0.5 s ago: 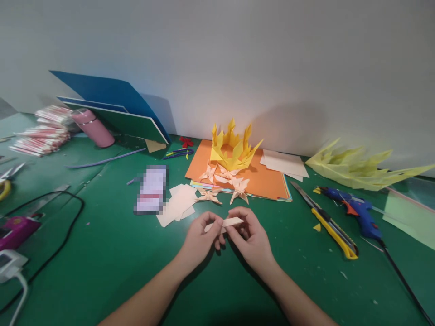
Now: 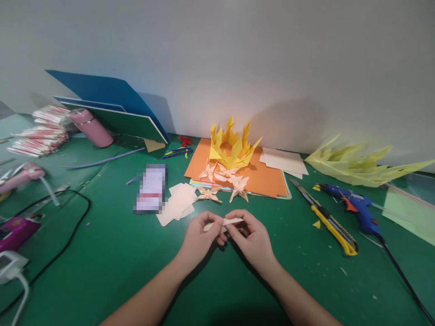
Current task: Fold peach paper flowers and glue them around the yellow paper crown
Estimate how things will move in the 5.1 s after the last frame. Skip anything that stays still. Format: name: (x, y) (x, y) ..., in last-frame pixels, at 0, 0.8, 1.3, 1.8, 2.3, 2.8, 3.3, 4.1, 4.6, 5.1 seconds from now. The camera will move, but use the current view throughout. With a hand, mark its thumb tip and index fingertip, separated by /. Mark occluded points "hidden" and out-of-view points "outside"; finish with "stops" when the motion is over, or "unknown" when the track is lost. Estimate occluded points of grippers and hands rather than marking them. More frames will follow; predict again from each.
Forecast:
peach paper flower: (225, 223) (227, 226) (224, 223) (219, 220) (219, 220) (219, 218) (210, 212) (212, 215) stops
left hand: (227, 218)/(221, 225) (233, 227)/(227, 228) (225, 223)/(221, 229) (222, 217)/(217, 224) (225, 216)/(220, 217) (226, 218)/(221, 216) (216, 209)/(213, 211) (214, 214)/(208, 214) (211, 212)/(211, 206) (214, 210)/(214, 211)
right hand: (228, 224)/(228, 220) (230, 227)/(229, 220) (227, 225)/(228, 217) (229, 224)/(225, 228) (230, 227)/(220, 230) (232, 227)/(222, 229) (222, 248)/(207, 238) (220, 238)/(215, 215) (219, 239)/(212, 217) (227, 233)/(220, 226)

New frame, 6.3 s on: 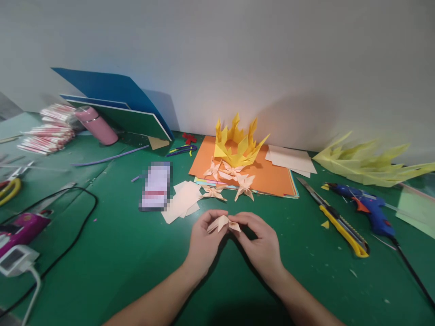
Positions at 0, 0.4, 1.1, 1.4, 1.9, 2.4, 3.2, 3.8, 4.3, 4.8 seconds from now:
left hand: (232, 225)/(226, 216) (231, 224)/(224, 215) (231, 224)/(222, 217) (233, 223)/(224, 216) (231, 224)/(224, 218) (239, 223)/(222, 216) (233, 223)/(216, 203) (234, 224)/(220, 206) (235, 221)/(217, 202) (231, 217)/(214, 205)
right hand: (233, 223)/(227, 222) (233, 224)/(229, 223) (233, 226)/(229, 224) (234, 224)/(233, 223) (232, 222)/(238, 226) (234, 220)/(240, 225) (238, 223)/(234, 224) (235, 221)/(238, 226) (233, 222)/(245, 224) (230, 224)/(238, 222)

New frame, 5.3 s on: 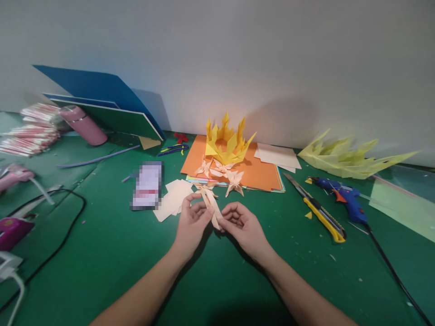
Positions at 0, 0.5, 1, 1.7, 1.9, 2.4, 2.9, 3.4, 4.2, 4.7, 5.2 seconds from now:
peach paper flower: (213, 210) (218, 214) (219, 215) (216, 213) (215, 215) (215, 214) (216, 215) (215, 215) (218, 214) (217, 215) (219, 221)
left hand: (215, 207)/(198, 198) (222, 214)/(215, 207) (222, 215)/(218, 209) (217, 219)/(221, 210) (216, 220)/(221, 211) (216, 219)/(221, 209) (220, 221)/(223, 207) (218, 221)/(222, 207) (221, 217)/(221, 208) (213, 213)/(217, 216) (213, 217)/(217, 225)
right hand: (218, 220)/(225, 216) (225, 214)/(223, 214) (225, 213)/(223, 213) (220, 217)/(221, 220) (218, 217)/(222, 210) (219, 217)/(220, 218) (222, 214)/(222, 218) (221, 218)/(220, 218) (224, 216)/(222, 217) stops

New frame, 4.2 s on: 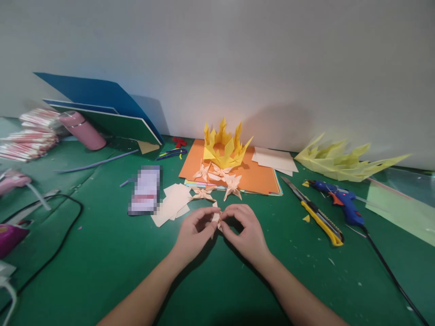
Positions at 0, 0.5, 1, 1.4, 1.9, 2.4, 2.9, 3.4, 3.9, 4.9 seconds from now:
peach paper flower: (217, 218) (216, 220) (217, 226) (218, 225) (217, 225) (217, 227) (219, 229) (216, 235) (220, 236) (215, 224)
blue hot glue gun: (343, 197) (343, 197) (343, 197) (343, 197) (343, 197) (343, 197) (343, 197) (343, 197) (343, 197) (358, 179)
left hand: (220, 221)/(219, 212) (211, 217)/(216, 221) (211, 222)/(215, 229) (216, 225)/(217, 222) (211, 223)/(217, 223) (216, 225)/(214, 230) (212, 226)/(214, 232) (216, 232)/(215, 236) (224, 233)/(220, 234) (220, 220)/(213, 217)
right hand: (222, 220)/(221, 221) (222, 218)/(221, 221) (223, 219)/(220, 223) (223, 220)/(220, 222) (222, 221)/(219, 223) (220, 224)/(220, 227) (220, 228)/(219, 229) (222, 223)/(221, 229) (226, 227)/(223, 232) (349, 195)/(355, 195)

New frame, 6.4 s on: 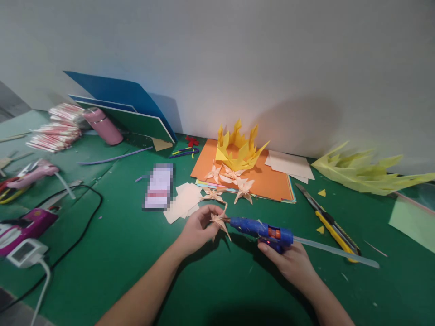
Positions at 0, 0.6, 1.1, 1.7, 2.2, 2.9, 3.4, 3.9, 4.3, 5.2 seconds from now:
blue hot glue gun: (266, 234) (270, 231) (275, 227) (291, 207) (295, 209) stops
left hand: (227, 224)/(222, 216) (224, 225)/(221, 215) (226, 222)/(221, 216) (220, 223)/(220, 215) (224, 224)/(222, 214) (224, 228)/(222, 217) (224, 230)/(223, 217) (223, 234)/(226, 222) (225, 234)/(226, 213) (226, 229)/(222, 213)
right hand: (258, 241)/(255, 242) (260, 237)/(258, 241) (264, 234)/(266, 237) (291, 212)/(297, 214) (222, 238)/(227, 229) (229, 220)/(222, 216) (228, 222)/(224, 221) (228, 223)/(225, 223) (229, 224)/(228, 227) (225, 221)/(227, 224)

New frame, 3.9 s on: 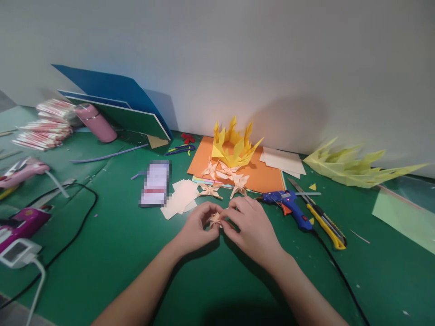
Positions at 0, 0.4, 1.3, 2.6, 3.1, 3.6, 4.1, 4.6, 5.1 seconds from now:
left hand: (219, 228)/(223, 216) (221, 228)/(223, 208) (222, 223)/(218, 208) (222, 224)/(217, 209) (223, 227)/(218, 212) (223, 227)/(218, 212) (225, 225)/(217, 211) stops

